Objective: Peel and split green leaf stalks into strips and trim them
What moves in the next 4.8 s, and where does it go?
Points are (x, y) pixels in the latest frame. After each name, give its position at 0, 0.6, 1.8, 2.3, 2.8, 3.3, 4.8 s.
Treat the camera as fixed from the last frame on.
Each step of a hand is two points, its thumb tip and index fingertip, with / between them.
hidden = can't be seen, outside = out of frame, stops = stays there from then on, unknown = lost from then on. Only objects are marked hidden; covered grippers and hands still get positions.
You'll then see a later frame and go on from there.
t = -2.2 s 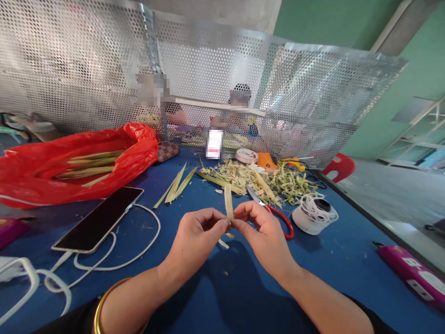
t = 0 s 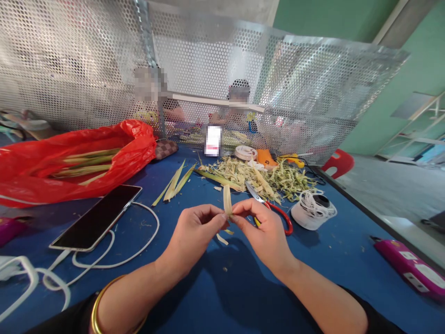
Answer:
pale green leaf strip: (227, 202) (224, 204) (225, 207) (229, 207) (227, 207) (226, 210) (226, 212)

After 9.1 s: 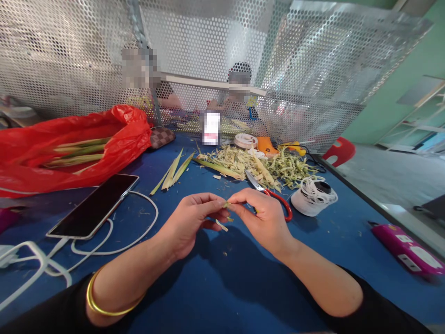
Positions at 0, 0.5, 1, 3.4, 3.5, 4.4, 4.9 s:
pale green leaf strip: (227, 204) (228, 204) (228, 204) (232, 206) (232, 206) (275, 235) (234, 185)
thin white thread: hidden hidden hidden hidden hidden (286, 236) (247, 195)
left hand: (228, 202)/(227, 209) (231, 202)/(231, 210) (229, 204)/(232, 211) (237, 206)/(234, 215) (237, 207)/(234, 216) (275, 234)/(275, 247) (232, 191)/(234, 195)

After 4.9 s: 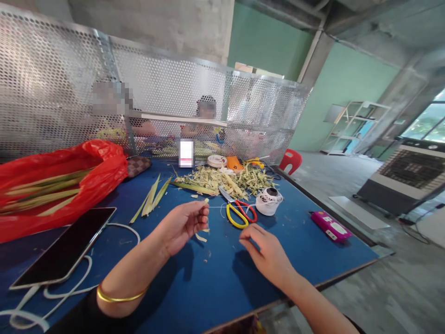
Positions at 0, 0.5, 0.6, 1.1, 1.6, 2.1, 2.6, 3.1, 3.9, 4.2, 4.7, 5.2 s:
pale green leaf strip: (207, 201) (190, 196) (190, 195) (186, 195) (189, 198) (192, 199) (191, 204) (191, 208) (186, 210) (189, 213) (181, 204) (190, 211)
knotted leaf piece with splayed ends: (200, 235) (200, 235) (200, 235) (200, 235) (200, 235) (200, 235) (200, 235) (200, 235) (200, 235) (200, 235) (203, 215) (203, 213)
scissors with red and yellow handles: (235, 205) (234, 205) (234, 206) (264, 243) (275, 261) (247, 236) (241, 217) (234, 213) stops
thin white thread: (217, 208) (207, 206) (206, 206) (214, 208) (218, 212) (210, 210) (194, 218) (192, 220) (211, 212) hidden hidden hidden
left hand: (205, 206)/(207, 209) (191, 200)/(191, 202) (190, 199)/(190, 201) (187, 197)/(187, 200) (190, 202)/(189, 204) (192, 205)/(193, 208) (191, 207)/(191, 213) (191, 210)/(191, 219) (188, 209)/(189, 216) (191, 213)/(191, 220) (183, 204)/(185, 210) (191, 211)/(194, 216)
right hand: (243, 241)/(240, 244) (243, 220)/(243, 216) (245, 218)/(243, 212) (286, 260)/(269, 229) (287, 265)/(269, 258) (247, 227)/(243, 235) (242, 222)/(242, 214) (195, 216)/(194, 220) (230, 187)/(229, 193) (231, 198)/(226, 195) (203, 219)/(201, 221) (203, 218)/(201, 216)

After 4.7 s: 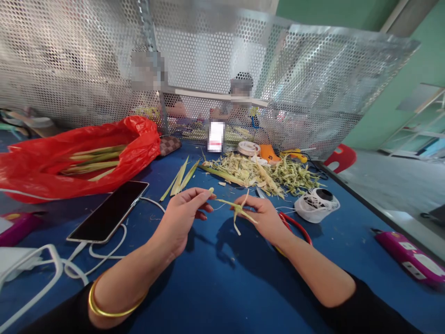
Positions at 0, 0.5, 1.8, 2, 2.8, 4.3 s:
pale green leaf strip: (211, 190) (221, 200) (226, 204) (223, 201) (232, 215) (229, 211)
left hand: (214, 191)/(215, 198) (224, 200)/(225, 206) (226, 205)/(227, 214) (224, 201)/(224, 210) (234, 215)/(233, 222) (231, 211)/(230, 218)
right hand: (233, 211)/(231, 212) (235, 210)/(232, 208) (233, 211)/(231, 208) (237, 207)/(235, 205) (237, 210)/(229, 209) (242, 206)/(234, 206)

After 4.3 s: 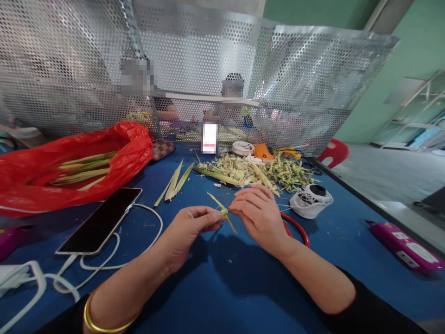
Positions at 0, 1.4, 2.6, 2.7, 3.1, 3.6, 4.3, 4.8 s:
left hand: (225, 214)/(225, 220) (224, 217)/(225, 222) (223, 218)/(223, 221) (223, 213)/(224, 218) (223, 210)/(226, 217) (222, 208)/(220, 207) (222, 208)/(222, 202) (230, 214)/(228, 205)
right hand: (236, 207)/(229, 207) (228, 217)/(227, 219) (229, 218)/(231, 224) (231, 213)/(233, 220) (230, 213)/(232, 219) (228, 219)/(231, 225) (228, 221)/(231, 230) (232, 208)/(233, 216)

